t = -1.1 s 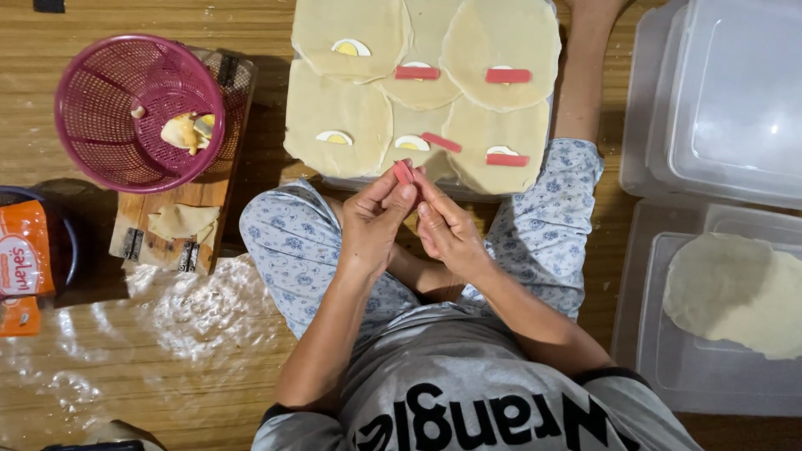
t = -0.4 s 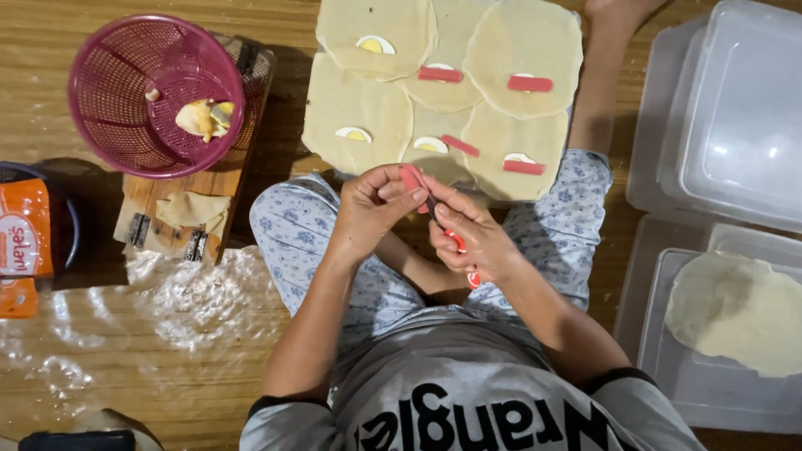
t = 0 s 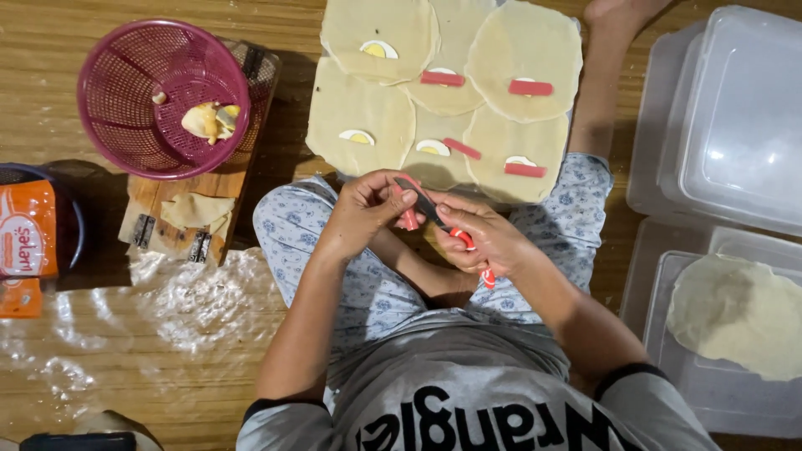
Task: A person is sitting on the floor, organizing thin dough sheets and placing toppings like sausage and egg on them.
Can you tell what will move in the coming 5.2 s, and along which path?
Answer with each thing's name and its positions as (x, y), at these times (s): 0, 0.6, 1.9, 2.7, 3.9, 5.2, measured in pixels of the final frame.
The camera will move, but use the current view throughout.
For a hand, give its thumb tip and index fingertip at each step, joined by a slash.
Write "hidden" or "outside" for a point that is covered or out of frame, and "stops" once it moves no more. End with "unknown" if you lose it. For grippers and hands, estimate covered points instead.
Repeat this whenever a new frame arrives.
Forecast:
small knife with red patterned handle: (449, 228) (431, 223) (380, 44) (482, 99) (448, 132) (726, 306)
pink sausage strip: (407, 189) (370, 198) (374, 61) (379, 46) stops
pink sausage strip: (409, 215) (367, 228) (339, 161) (361, 137) stops
pink sausage strip: (462, 148) (462, 148) (462, 148) (462, 148) (432, 151) (430, 138)
left hand: (417, 193)/(416, 184) (379, 203)/(382, 184) (335, 166)/(328, 144) (358, 148)/(348, 130) (436, 146)/(431, 141) (177, 194)/(170, 198)
right hand: (444, 205)/(421, 188) (422, 195)/(386, 193) (372, 61)/(385, 39) (472, 114)/(479, 113) (444, 153)/(455, 146) (714, 321)/(715, 327)

